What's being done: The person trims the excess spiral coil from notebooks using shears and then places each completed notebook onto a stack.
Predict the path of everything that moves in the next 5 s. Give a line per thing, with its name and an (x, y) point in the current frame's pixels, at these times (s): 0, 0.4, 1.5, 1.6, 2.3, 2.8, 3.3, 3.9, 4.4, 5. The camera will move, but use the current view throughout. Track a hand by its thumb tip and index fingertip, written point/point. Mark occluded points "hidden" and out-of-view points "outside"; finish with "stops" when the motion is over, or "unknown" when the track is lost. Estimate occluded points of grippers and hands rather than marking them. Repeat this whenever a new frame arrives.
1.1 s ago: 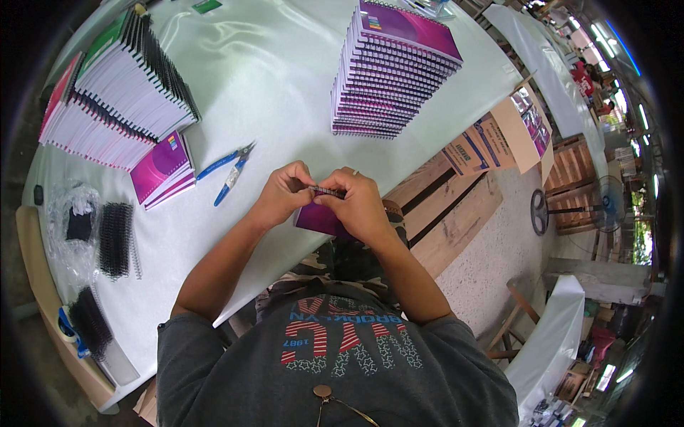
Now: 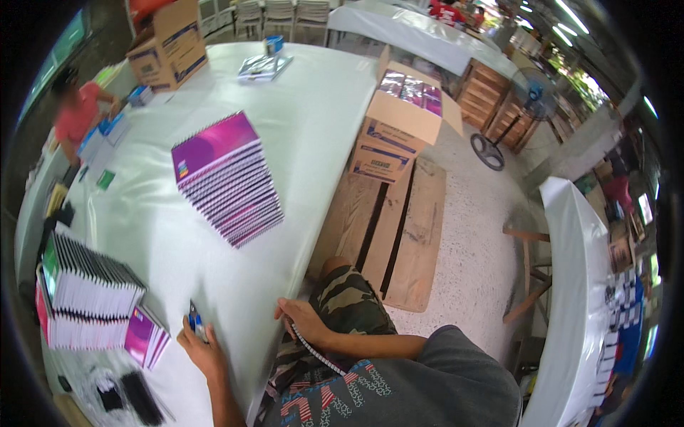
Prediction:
purple spiral notebook: (311, 349) (316, 353) (323, 294) (321, 298) (319, 309) (322, 310) (306, 337) (302, 323) (255, 275) (223, 142)
blue-handled shears: (196, 321) (201, 326) (304, 314) (302, 315) (283, 326) (223, 295) (218, 305) stops
left hand: (206, 326)/(183, 316) (216, 324)/(196, 315) (284, 307)/(331, 308) (282, 306)/(328, 310) (263, 313)/(300, 333) (225, 308)/(212, 289) (182, 347)/(176, 346) (236, 331)/(225, 313) (236, 290)/(225, 268) (194, 159)/(175, 158)
right hand: (280, 303)/(278, 322) (289, 321)/(286, 335) (294, 243)/(300, 267) (290, 252)/(299, 271) (278, 266)/(296, 281) (269, 265)/(289, 289) (259, 305)/(281, 319) (274, 260)/(286, 290) (285, 262)/(279, 242) (254, 127)/(262, 110)

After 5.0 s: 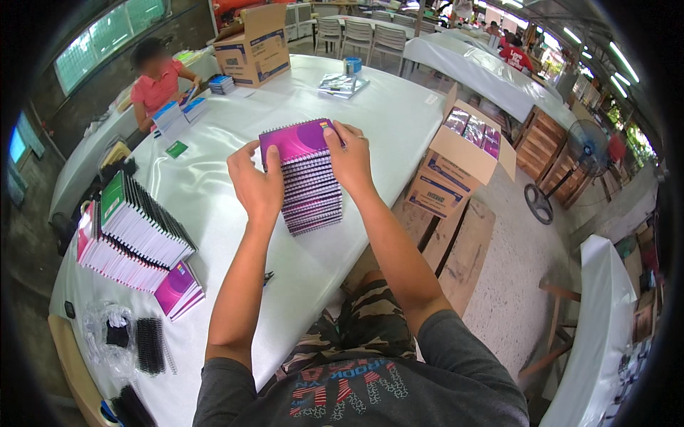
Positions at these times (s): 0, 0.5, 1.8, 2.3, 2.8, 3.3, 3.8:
purple unbound notebook: (174, 287) (174, 287) (309, 268) (286, 279) (262, 281) (256, 285) (260, 286)
left hand: (273, 147)/(256, 143) (256, 142)/(253, 143) (272, 295)/(263, 280) (260, 289)/(259, 273) (255, 289)/(249, 274) (161, 331)/(151, 336) (143, 335)/(139, 344)
right hand: (328, 133)/(336, 120) (327, 134)/(337, 121) (310, 279)/(305, 266) (292, 279)/(284, 266) (277, 280)/(268, 267) (273, 283)/(261, 271) (276, 286)/(264, 275)

